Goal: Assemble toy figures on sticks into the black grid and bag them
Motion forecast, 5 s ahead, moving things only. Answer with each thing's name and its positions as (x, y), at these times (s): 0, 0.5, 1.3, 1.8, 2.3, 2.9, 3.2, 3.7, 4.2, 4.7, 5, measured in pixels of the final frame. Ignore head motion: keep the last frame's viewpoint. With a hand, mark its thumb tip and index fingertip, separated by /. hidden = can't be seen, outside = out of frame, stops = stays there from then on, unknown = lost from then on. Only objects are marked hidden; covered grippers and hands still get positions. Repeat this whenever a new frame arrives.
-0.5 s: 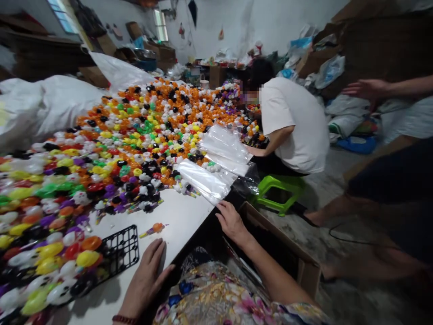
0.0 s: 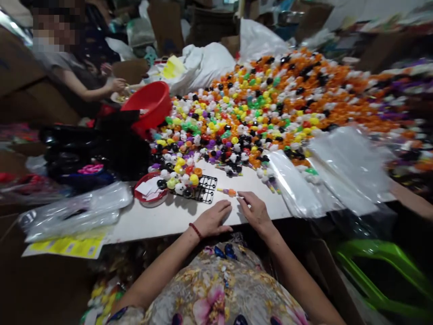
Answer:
panda figure on a stick: hidden (263, 172) (263, 172) (268, 175) (251, 170) (218, 164) (206, 164) (199, 161) (198, 156) stops
white figure on a stick: hidden (260, 172) (260, 172) (260, 172) (260, 172) (260, 172) (260, 172) (260, 172) (260, 172) (260, 172) (243, 174)
left hand: (233, 229)/(234, 208) (229, 223)/(230, 218) (209, 184)/(206, 170) (207, 184)/(206, 170) (205, 182)/(206, 168) (201, 180)/(203, 167) (201, 179)/(204, 166) (207, 185)/(207, 168) (209, 216)/(212, 203) (213, 208)/(213, 194) (208, 206)/(209, 193)
right hand: (241, 197)/(237, 192) (239, 189)/(234, 186) (255, 181)/(251, 182) (275, 184)/(273, 184) (248, 181)/(244, 182) (208, 173)/(209, 171) (200, 173)/(200, 171) (200, 175)/(196, 175) (238, 178)/(235, 176) (261, 184)/(259, 186) (241, 187)/(244, 190)

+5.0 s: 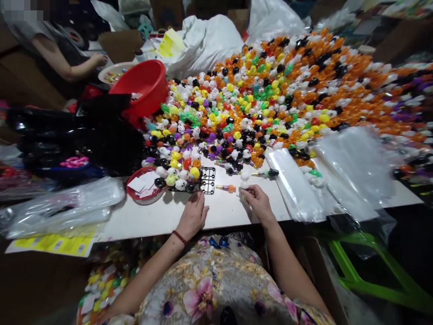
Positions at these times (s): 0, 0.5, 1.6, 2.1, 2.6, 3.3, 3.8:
white figure on a stick: (245, 177) (208, 182) (201, 185) stops
black figure on a stick: (273, 173) (273, 173) (273, 173) (249, 175) (219, 173) (223, 175) (205, 174)
right hand: (241, 189)/(244, 191) (203, 189)/(203, 189) (254, 177)/(256, 178) (244, 182)/(245, 181) (215, 183)/(221, 184) (214, 182)/(216, 181) (206, 182)/(202, 179)

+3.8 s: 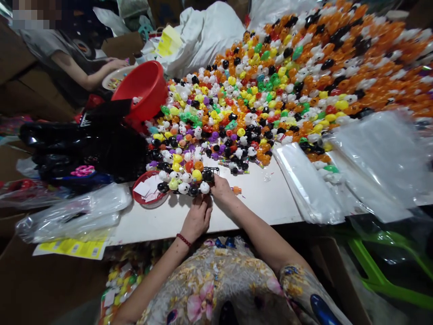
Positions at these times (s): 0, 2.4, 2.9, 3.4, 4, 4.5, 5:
black figure on a stick: hidden hidden hidden hidden (246, 165) (245, 179) (246, 178)
right hand: (210, 184)/(205, 181) (249, 206)/(247, 201) unknown

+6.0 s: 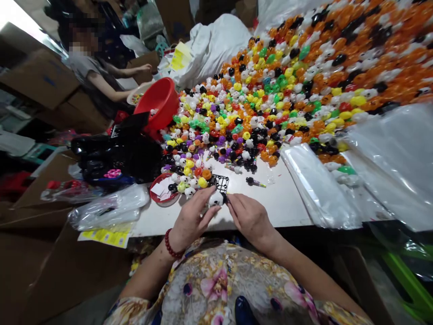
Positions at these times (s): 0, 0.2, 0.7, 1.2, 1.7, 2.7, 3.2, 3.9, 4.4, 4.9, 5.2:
panda figure on a stick: (217, 199) (212, 201) (227, 196) (230, 179) (232, 173) (233, 179) (232, 181) (231, 183) (235, 175) (228, 174) (225, 175)
left hand: (218, 209)/(216, 188) (212, 201)/(213, 195) (207, 196)/(208, 189) (204, 189)/(208, 180) (196, 185)/(200, 177) (174, 184)/(178, 176) (171, 186)/(174, 177) (174, 187)/(176, 178) (169, 188)/(170, 178) (173, 188)/(174, 174) (177, 187)/(180, 173)
right hand: (231, 202)/(226, 199) (229, 209)/(222, 205) (235, 201)/(229, 198) (221, 182)/(224, 182) (229, 181)/(230, 185) (239, 188)/(240, 187) (238, 189)/(240, 187) (236, 190)/(238, 189) (240, 186)/(243, 191) (235, 181)/(235, 185) (234, 180)/(237, 183)

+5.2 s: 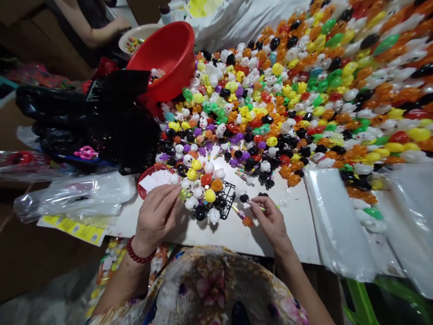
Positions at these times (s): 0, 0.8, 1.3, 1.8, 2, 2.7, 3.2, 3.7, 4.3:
panda figure on a stick: (242, 194) (244, 207) (241, 192) (232, 176) (222, 170) (212, 172) (212, 172) (214, 173) (217, 172)
left hand: (177, 200)/(186, 186) (241, 216)/(257, 197) (240, 197)/(242, 188) (207, 179)/(213, 175) (211, 183)/(215, 183) (206, 180)/(207, 181) (205, 179)/(206, 178) (207, 181)/(213, 170) (216, 179)/(215, 177)
right hand: (251, 202)/(249, 202) (254, 207)/(250, 202) (246, 195)/(239, 186) (242, 179)/(239, 171) (230, 172)/(228, 164) (216, 173)/(213, 172) (213, 174)/(211, 171) (214, 180)/(208, 179) (222, 175)/(212, 178)

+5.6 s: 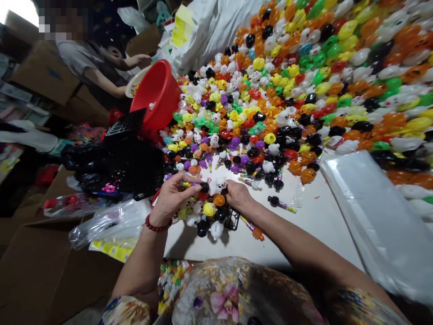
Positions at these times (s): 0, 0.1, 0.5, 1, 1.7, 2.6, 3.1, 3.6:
panda figure on a stick: (221, 185) (220, 184) (220, 184) (236, 170) (237, 177) (223, 189) (220, 191) hidden
left hand: (202, 186)/(197, 184) (199, 185)/(193, 183) (198, 184)/(193, 182) (203, 183)/(199, 182) (219, 187)/(217, 191) (218, 192)/(216, 191) (227, 203)/(231, 182) (232, 218)/(237, 194)
right hand: (225, 192)/(220, 190) (224, 191)/(220, 190) (224, 191)/(220, 190) (226, 179)/(230, 185) (226, 181)/(229, 185) (227, 194)/(220, 192) (225, 196)/(217, 193) (225, 191)/(219, 188)

